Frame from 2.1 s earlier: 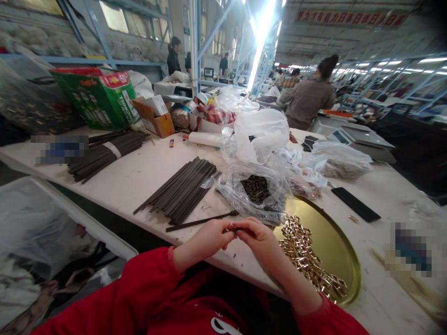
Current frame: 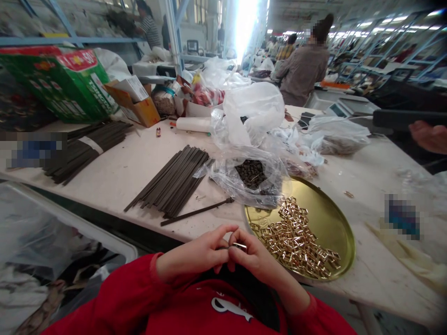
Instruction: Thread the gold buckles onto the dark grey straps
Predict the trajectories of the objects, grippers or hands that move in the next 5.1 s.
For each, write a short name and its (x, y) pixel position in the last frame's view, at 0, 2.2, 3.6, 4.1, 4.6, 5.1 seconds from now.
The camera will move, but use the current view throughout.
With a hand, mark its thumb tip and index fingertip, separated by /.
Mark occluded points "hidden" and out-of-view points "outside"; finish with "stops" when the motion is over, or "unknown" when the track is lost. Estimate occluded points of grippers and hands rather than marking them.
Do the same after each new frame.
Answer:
dark grey strap: (230, 248) (234, 260) (202, 218) stops
gold buckle: (239, 246) (232, 251) (236, 206) stops
dark grey strap: hidden hidden hidden hidden (182, 166) (220, 251)
left hand: (232, 256)/(240, 230) (231, 265)/(232, 277) (191, 177)/(188, 174) (196, 172)/(191, 178) (190, 164)/(190, 165) (230, 246)/(233, 251)
right hand: (228, 250)/(235, 251) (239, 253)/(227, 247) unknown

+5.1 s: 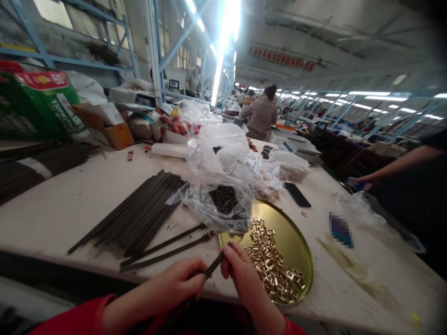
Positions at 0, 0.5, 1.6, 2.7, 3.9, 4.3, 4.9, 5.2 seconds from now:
dark grey strap: (192, 290) (185, 293) (208, 283) (205, 273) (195, 265) (188, 250) (182, 261) (182, 267)
left hand: (203, 282)/(206, 287) (199, 279)/(203, 276) (208, 288)/(209, 293) (202, 280)/(213, 272) (207, 256)/(213, 259) (202, 234)/(204, 244) (198, 240)/(204, 233) (200, 243)/(205, 237)
right hand: (229, 242)/(228, 259) (222, 244)/(222, 265) (213, 275)/(210, 288) (214, 275)/(213, 278) (214, 232)/(211, 234) (232, 203)/(229, 205) (227, 206)/(228, 206) (227, 206)/(228, 207)

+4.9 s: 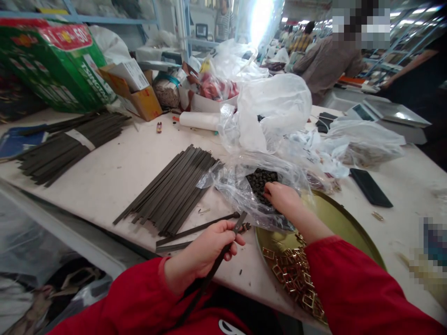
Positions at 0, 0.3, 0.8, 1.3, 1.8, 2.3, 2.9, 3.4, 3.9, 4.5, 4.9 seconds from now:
dark grey strap: (217, 264) (217, 273) (224, 304) (223, 322) (253, 274) (244, 296) (255, 273) (262, 278) (256, 279) (247, 285) (247, 279)
gold buckle: hidden hidden hidden hidden hidden hidden hidden (306, 234) (275, 288) (265, 289) (257, 283)
small dark keeper loop: hidden hidden (265, 236) (271, 261) (273, 264) (263, 286) hidden hidden hidden hidden hidden
left hand: (235, 241)/(242, 233) (238, 248)/(244, 240) (251, 268)/(259, 262) (258, 282)/(264, 278) (252, 284)/(246, 299) (249, 310)/(255, 277) (253, 284)/(255, 293) (258, 289)/(263, 296) (276, 291)/(266, 294) (261, 303)/(258, 309) (252, 288)/(253, 291)
right hand: (265, 194)/(267, 194) (267, 195)/(267, 196) (271, 234)/(273, 236) (277, 264)/(272, 259) (275, 272)/(273, 270) (264, 294)/(262, 274) (333, 255)/(326, 251) (311, 241)/(315, 240) (283, 289)/(273, 285) (266, 302)/(264, 293) (258, 286)/(248, 272)

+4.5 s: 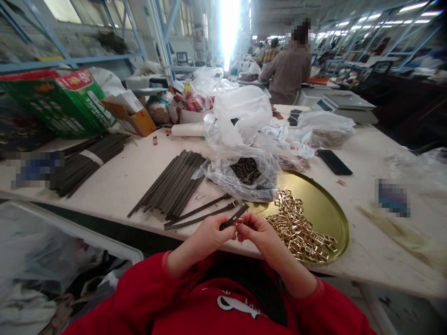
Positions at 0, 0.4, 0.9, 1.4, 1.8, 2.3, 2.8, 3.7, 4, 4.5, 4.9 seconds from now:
gold buckle: (238, 222) (237, 226) (234, 224) (234, 223) (232, 227) (228, 221) (234, 225) stops
left hand: (237, 231)/(236, 236) (233, 229)/(235, 232) (232, 224)/(231, 226) (235, 226)/(233, 230) (233, 225)/(233, 229) (232, 220)/(233, 220) (236, 225)/(233, 233) (230, 224)/(228, 230) (232, 224)/(232, 229) stops
right hand: (237, 225)/(239, 227) (237, 227)/(231, 221) (236, 223)/(239, 232) (236, 223)/(238, 228) (235, 228)/(236, 235) (234, 232)/(227, 224) (237, 224)/(239, 222) (234, 231)/(237, 234) (236, 227)/(239, 221) stops

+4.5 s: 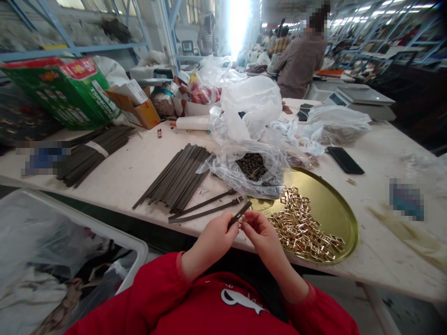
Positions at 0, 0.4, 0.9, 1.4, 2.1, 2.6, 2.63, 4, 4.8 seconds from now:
dark grey strap: (233, 220) (231, 219) (233, 223) (237, 221) (243, 225) (237, 232) (236, 231) (239, 231) (240, 232)
gold buckle: (241, 221) (240, 220) (238, 224) (250, 216) (238, 232) (237, 231) (237, 231) (237, 231) (241, 230)
left hand: (237, 224)/(237, 229) (239, 223)/(236, 227) (237, 227)/(235, 233) (230, 224)/(228, 235) (241, 230)/(237, 236) (236, 231)/(231, 237) (235, 231)/(231, 237) (237, 237)/(237, 242) (235, 234)/(239, 232)
right hand: (242, 223)/(243, 216) (240, 225)/(242, 216) (239, 226)/(239, 221) (252, 217)/(251, 211) (242, 226)/(244, 229) (245, 234)/(239, 231) (243, 234)/(237, 229) (241, 233)/(244, 229) (248, 230)/(245, 223)

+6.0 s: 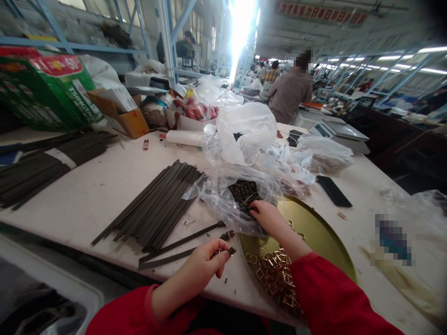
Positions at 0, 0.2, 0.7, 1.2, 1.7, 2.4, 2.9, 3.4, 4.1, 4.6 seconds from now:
dark grey strap: (225, 252) (226, 256) (229, 255) (228, 259) (225, 274) (228, 299) (231, 316) stops
gold buckle: (231, 250) (232, 254) (232, 257) (231, 259) (230, 262) (251, 289) (250, 303) (252, 310) (246, 310) (235, 308)
small dark keeper loop: hidden (253, 203) (234, 254) (228, 259) (226, 275) (233, 299) (232, 316) stops
left hand: (231, 254)/(229, 255) (231, 255)/(229, 257) (228, 261)/(228, 265) (223, 265)/(228, 258) (224, 273)/(229, 248) (231, 308)/(240, 288) (234, 331)/(241, 296) (234, 324)/(236, 313) (227, 327)/outside (228, 324)/outside
right hand: (252, 211)/(249, 211) (255, 209)/(250, 209) (236, 255)/(229, 251) (229, 264)/(226, 256) (230, 269)/(224, 256) (238, 290)/(238, 284) (237, 305)/(238, 304) (240, 312)/(239, 314) (235, 307)/(234, 311) (243, 305)/(225, 295)

